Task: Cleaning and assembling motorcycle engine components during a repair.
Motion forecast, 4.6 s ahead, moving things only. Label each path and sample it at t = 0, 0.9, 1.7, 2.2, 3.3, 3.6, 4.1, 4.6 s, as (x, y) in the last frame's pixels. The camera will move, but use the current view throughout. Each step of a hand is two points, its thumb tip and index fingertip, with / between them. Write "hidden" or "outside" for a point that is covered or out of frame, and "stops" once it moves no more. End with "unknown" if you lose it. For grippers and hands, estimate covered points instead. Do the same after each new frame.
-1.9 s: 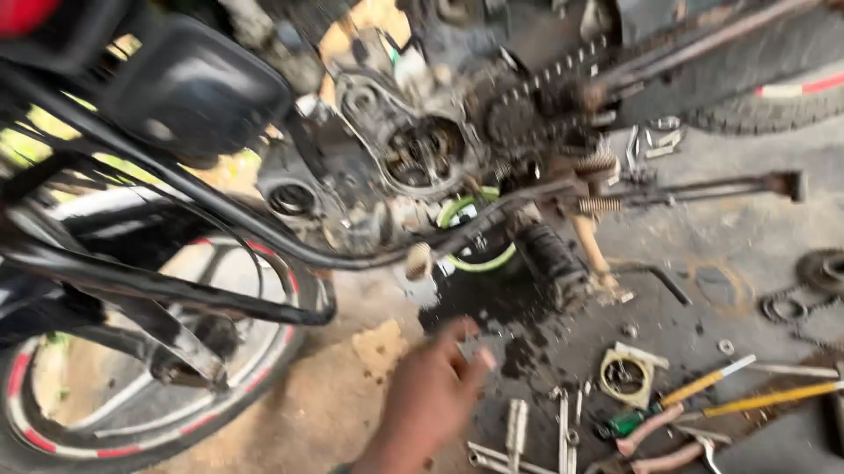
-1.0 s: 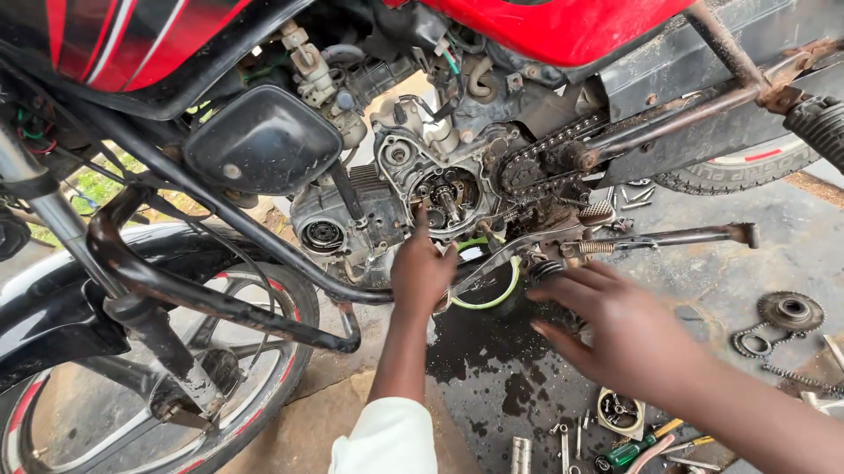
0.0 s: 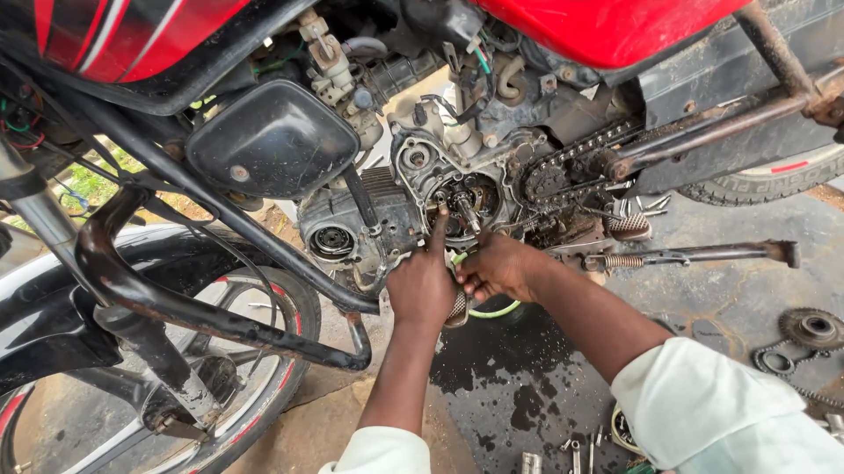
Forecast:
right hand: (459, 270)/(474, 232) (460, 271)/(482, 222) (460, 275)/(464, 234) (460, 278)/(466, 242) (466, 254)/(465, 229) (473, 248)/(466, 223) (479, 245)/(471, 226) (479, 243)/(467, 226)

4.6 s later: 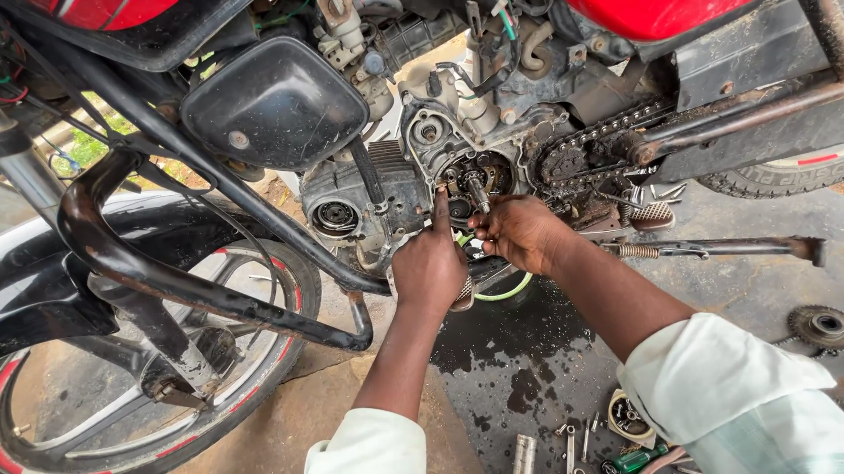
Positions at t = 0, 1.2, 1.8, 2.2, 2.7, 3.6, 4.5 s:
black toothed guide sprocket: (459, 208) (459, 210) (466, 216) (465, 216) (468, 231) (474, 214) (457, 216)
left hand: (450, 251)/(433, 190) (440, 209)/(442, 209) (452, 219)/(457, 198) (458, 231)/(464, 215) (457, 240)/(446, 233) (463, 220)/(460, 209) (436, 213)/(441, 199)
right hand: (491, 227)/(479, 209) (480, 220)/(472, 205) (487, 212)/(482, 212) (485, 210)/(482, 209) (483, 231)/(493, 196) (484, 213)/(494, 201) (478, 223)/(472, 212)

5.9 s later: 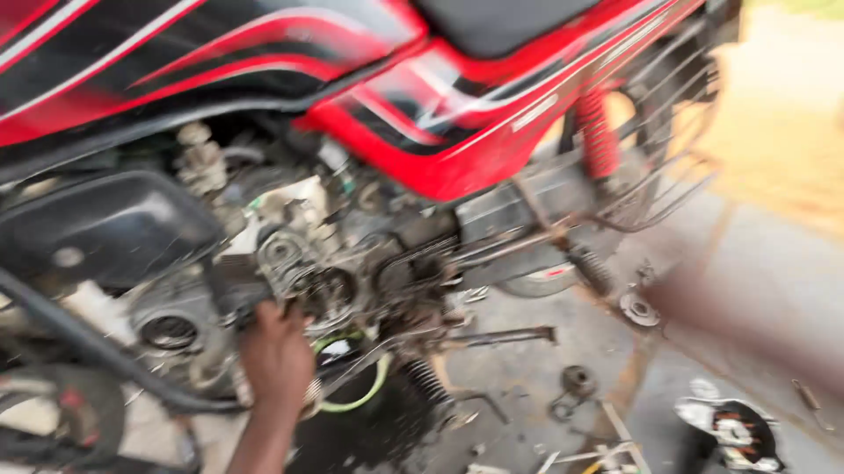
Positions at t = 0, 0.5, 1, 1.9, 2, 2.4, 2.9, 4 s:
left hand: (292, 324)/(297, 303) (321, 306)/(318, 290) (324, 305)/(324, 303) (316, 303)/(314, 304) (318, 303)/(315, 303) (312, 310)/(320, 294) (324, 309)/(326, 304) (309, 311)/(310, 299)

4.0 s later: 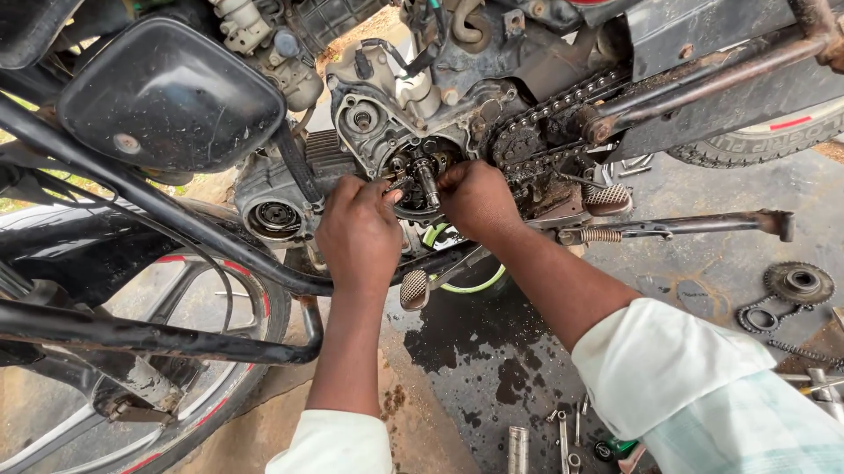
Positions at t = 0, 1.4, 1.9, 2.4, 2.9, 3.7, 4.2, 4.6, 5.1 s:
left hand: (382, 199)/(382, 184) (420, 227)/(398, 202) (413, 212)/(400, 201) (401, 219)/(403, 210) (406, 205)/(398, 201) (400, 201)/(395, 203) (405, 202)/(396, 207) (390, 204)/(393, 204) (401, 199)/(393, 205)
right hand: (446, 199)/(441, 191) (449, 202)/(444, 189) (451, 201)/(445, 194) (436, 223)/(437, 208) (445, 201)/(439, 193) (436, 210)/(453, 206) (446, 192)/(442, 186) (447, 194)/(445, 182) (444, 210)/(434, 208)

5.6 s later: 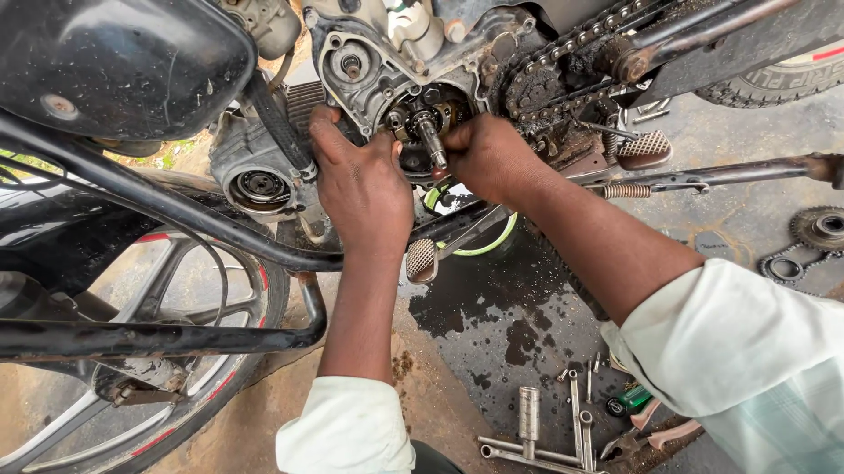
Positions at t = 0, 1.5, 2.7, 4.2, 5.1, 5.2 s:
left hand: (399, 148)/(384, 150) (354, 140)/(362, 121) (392, 148)/(393, 146) (396, 183)/(392, 155) (405, 185)/(362, 150) (409, 190)/(379, 154)
right hand: (450, 170)/(436, 161) (441, 178)/(462, 163) (431, 173)/(443, 158) (423, 175)/(438, 164) (448, 156)/(440, 150) (441, 152)/(434, 153)

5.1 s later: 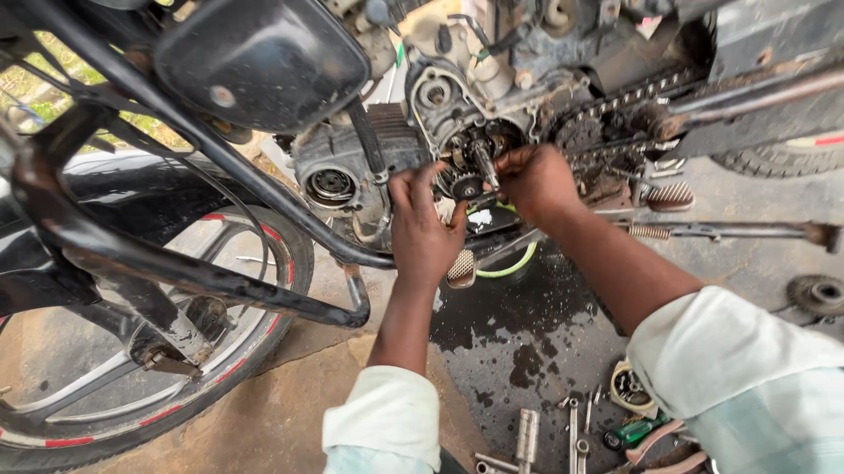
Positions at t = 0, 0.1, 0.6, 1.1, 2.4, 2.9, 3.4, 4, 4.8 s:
left hand: (462, 200)/(435, 164) (462, 205)/(444, 171) (469, 198)/(452, 163) (461, 186)/(454, 166) unknown
right hand: (496, 181)/(490, 176) (491, 178)/(485, 178) (486, 179)/(483, 175) (480, 184)/(487, 179) outside outside outside outside outside

